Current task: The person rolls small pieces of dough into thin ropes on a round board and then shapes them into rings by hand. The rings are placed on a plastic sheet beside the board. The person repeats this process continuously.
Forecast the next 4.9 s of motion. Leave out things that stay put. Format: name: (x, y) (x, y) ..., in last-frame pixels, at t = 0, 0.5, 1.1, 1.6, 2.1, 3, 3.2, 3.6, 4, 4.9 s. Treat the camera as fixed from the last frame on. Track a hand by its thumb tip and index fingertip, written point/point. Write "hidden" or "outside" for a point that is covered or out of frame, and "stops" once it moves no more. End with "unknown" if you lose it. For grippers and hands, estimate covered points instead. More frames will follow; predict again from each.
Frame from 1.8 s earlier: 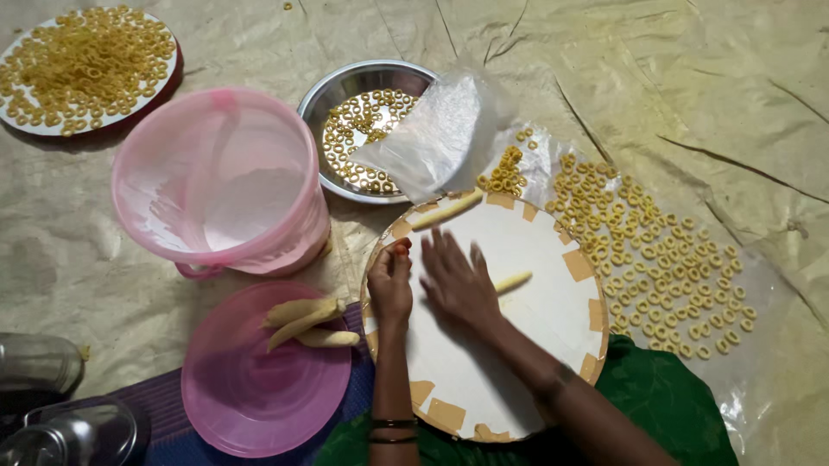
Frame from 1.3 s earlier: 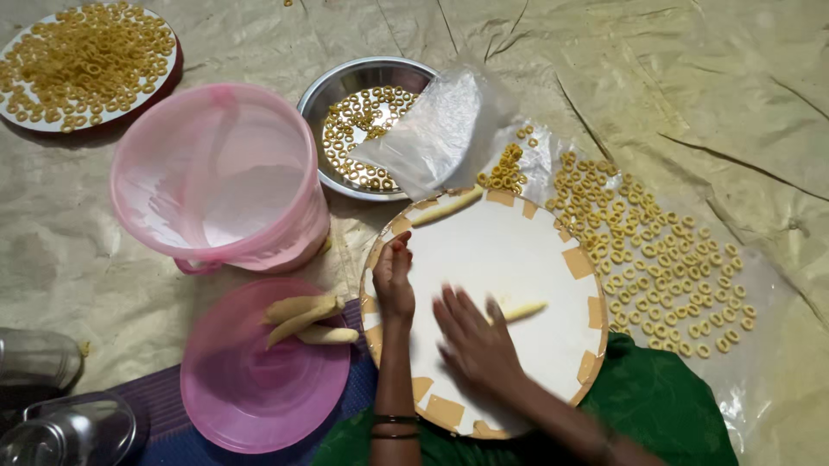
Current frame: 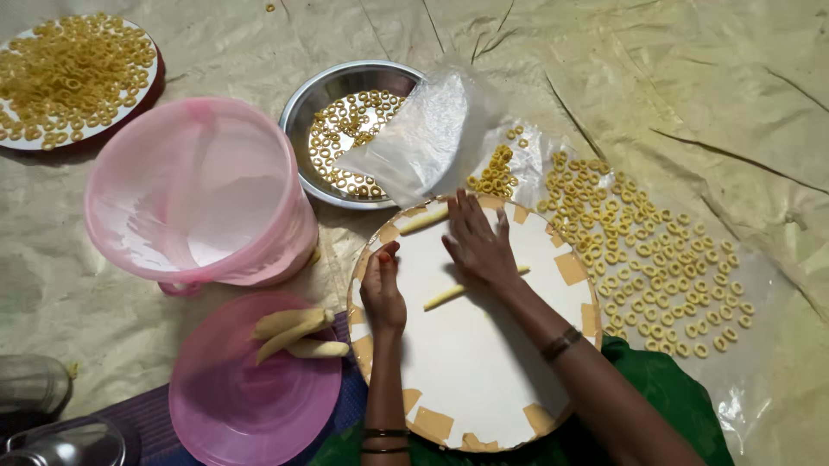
thin yellow dough rope: (477, 286) (502, 347) (500, 321) (498, 285) (520, 337) (507, 311) (516, 339) (491, 281) (505, 340) (492, 342)
right hand: (447, 240)/(453, 198) (509, 361)/(501, 315) (501, 309)/(499, 266) (496, 245)/(498, 207) (532, 343)/(534, 297) (464, 330)/(468, 282) (483, 403)/(481, 347) (433, 275)/(439, 231) (462, 404)/(458, 351) (436, 396)/(432, 343)

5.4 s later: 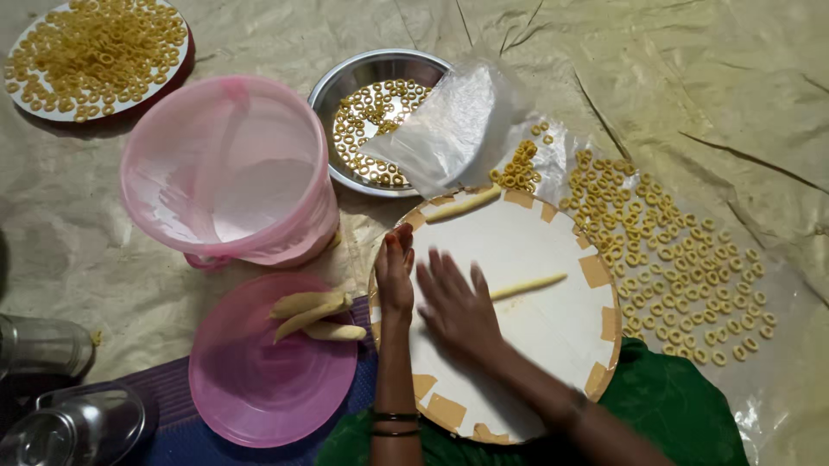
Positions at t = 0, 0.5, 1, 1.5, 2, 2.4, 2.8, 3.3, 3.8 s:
thin yellow dough rope: (495, 295) (498, 308) (504, 289) (516, 252) (512, 291) (496, 276) (506, 294) (491, 266) (506, 309)
left hand: (385, 239)/(402, 227) (398, 240)/(410, 229) (500, 283)/(468, 244) (579, 228)/(542, 191) (596, 315)/(555, 273) (570, 244)/(524, 215) (601, 311)/(565, 264) (583, 241)/(544, 205) (614, 341)/(580, 288)
right hand: (421, 308)/(422, 263) (432, 329)/(430, 289) (593, 247)/(581, 243) (615, 240)/(589, 241) (594, 230)/(565, 236) (592, 245)/(561, 249) stops

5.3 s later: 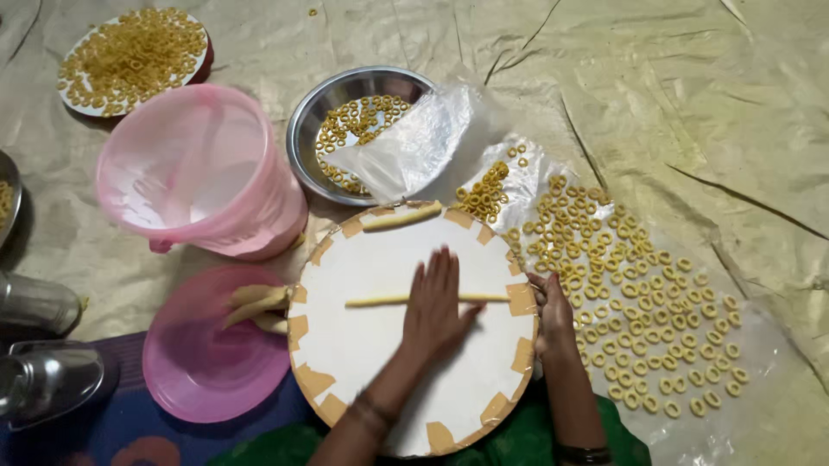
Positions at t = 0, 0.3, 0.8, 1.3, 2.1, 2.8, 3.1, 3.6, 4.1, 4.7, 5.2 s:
thin yellow dough rope: (429, 298) (427, 332) (427, 290) (430, 317) (432, 333) (434, 326) (431, 319) (429, 309) (426, 299) (426, 331) (425, 296)
left hand: (483, 308)/(449, 258) (484, 380)/(453, 320) (462, 285)/(427, 240) (469, 348)/(437, 295) (450, 380)/(417, 321) (435, 373)/(403, 316) (432, 343)/(400, 292) (415, 340)/(382, 289) (409, 307)/(371, 261) (404, 370)/(375, 315) (452, 283)/(418, 241)

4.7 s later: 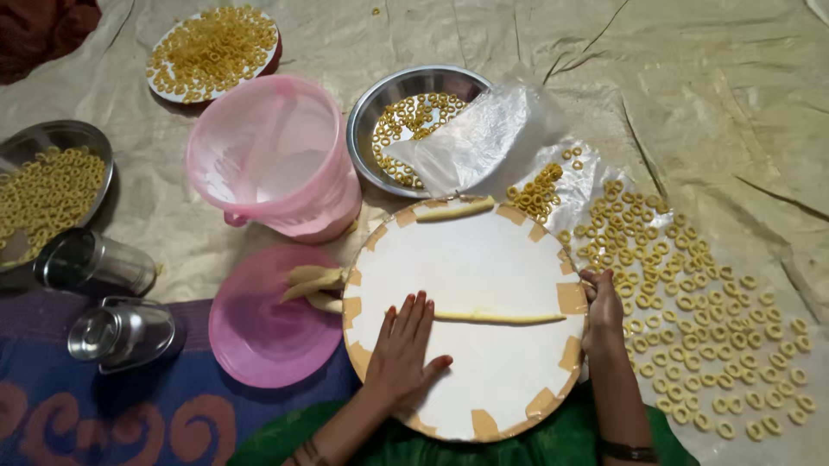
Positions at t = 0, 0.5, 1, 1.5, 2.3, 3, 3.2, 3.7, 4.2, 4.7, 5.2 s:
thin yellow dough rope: (475, 318) (475, 285) (477, 316) (474, 274) (475, 291) (482, 323) (477, 300) (482, 311) (480, 287) (482, 285) (476, 290)
left hand: (451, 355)/(426, 299) (505, 274)/(472, 231) (518, 362)/(492, 298) (538, 259)/(504, 214) (563, 289)/(524, 240) (590, 379)/(557, 313) (575, 332)/(544, 269) (575, 360)/(569, 307) (563, 278)/(533, 232) (475, 305)/(460, 265) (475, 302)/(466, 269)
right hand: (610, 272)/(581, 272) (605, 270)/(578, 270) (607, 269)/(577, 268) (606, 269)/(576, 268) (607, 269)/(575, 267) (604, 269)/(573, 267) (606, 268)/(573, 267) (612, 269)/(576, 266) (622, 270)/(584, 267) (509, 288)/(509, 265) (483, 300)/(484, 284)

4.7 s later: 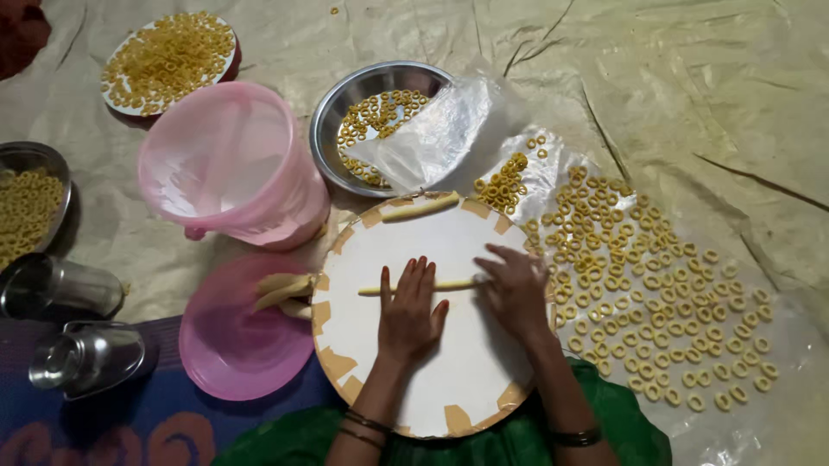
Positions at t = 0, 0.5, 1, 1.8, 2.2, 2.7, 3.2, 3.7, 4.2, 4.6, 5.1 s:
thin yellow dough rope: (452, 285) (447, 290) (409, 293) (417, 297) (417, 295) (413, 297) (413, 303) (412, 310) (414, 303) (419, 314) (427, 295)
short yellow dough rope: hidden hidden (501, 285) (475, 219) (426, 221) stops
left hand: (446, 305)/(429, 265) (446, 302)/(435, 270) (438, 300)/(437, 279) (452, 306)/(437, 280) (452, 307)/(437, 280) (451, 308)/(429, 267) (459, 322)/(433, 277) (470, 333)/(443, 282) (477, 318)/(446, 268) (487, 349)/(459, 289) (495, 304)/(464, 253)
right hand: (481, 285)/(479, 262) (456, 299)/(456, 283) (463, 291)/(462, 280) (487, 217)/(487, 203) (510, 228)/(509, 215) (551, 290)/(563, 277) (543, 285)/(546, 277) (541, 277)/(539, 270) (543, 274)/(538, 271) stops

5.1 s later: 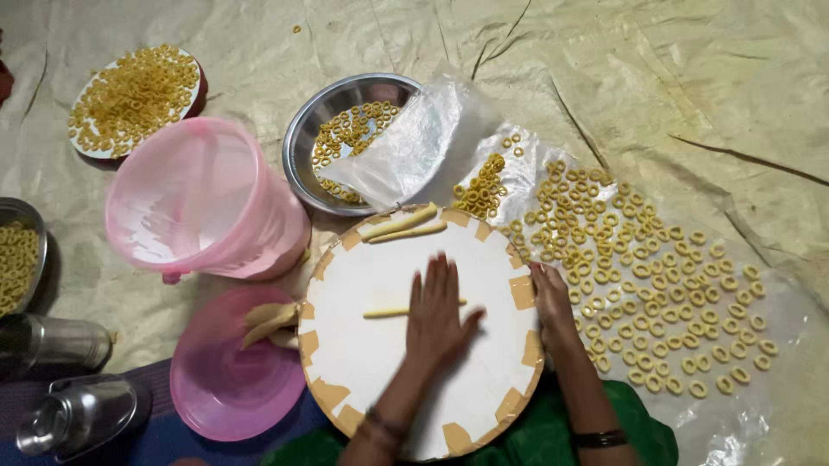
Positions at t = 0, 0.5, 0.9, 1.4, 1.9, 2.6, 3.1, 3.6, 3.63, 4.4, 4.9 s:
thin yellow dough rope: (414, 309) (421, 316) (422, 311) (430, 320) (429, 315) (424, 286) (432, 335) (422, 299) (423, 303) (410, 280) (430, 340)
left hand: (484, 311)/(448, 262) (498, 324)/(463, 275) (502, 303)/(460, 257) (513, 331)/(479, 281) (474, 332)/(437, 282) (457, 264)/(416, 223) (475, 371)/(434, 317) (453, 290)/(410, 246) (456, 303)/(414, 257) (413, 249)/(371, 215) (455, 375)/(415, 322)
right hand: (536, 269)/(526, 268) (539, 266)/(526, 272) (540, 268)/(526, 271) (542, 266)/(526, 267) (543, 264)/(526, 266) (547, 262)/(532, 265) stops

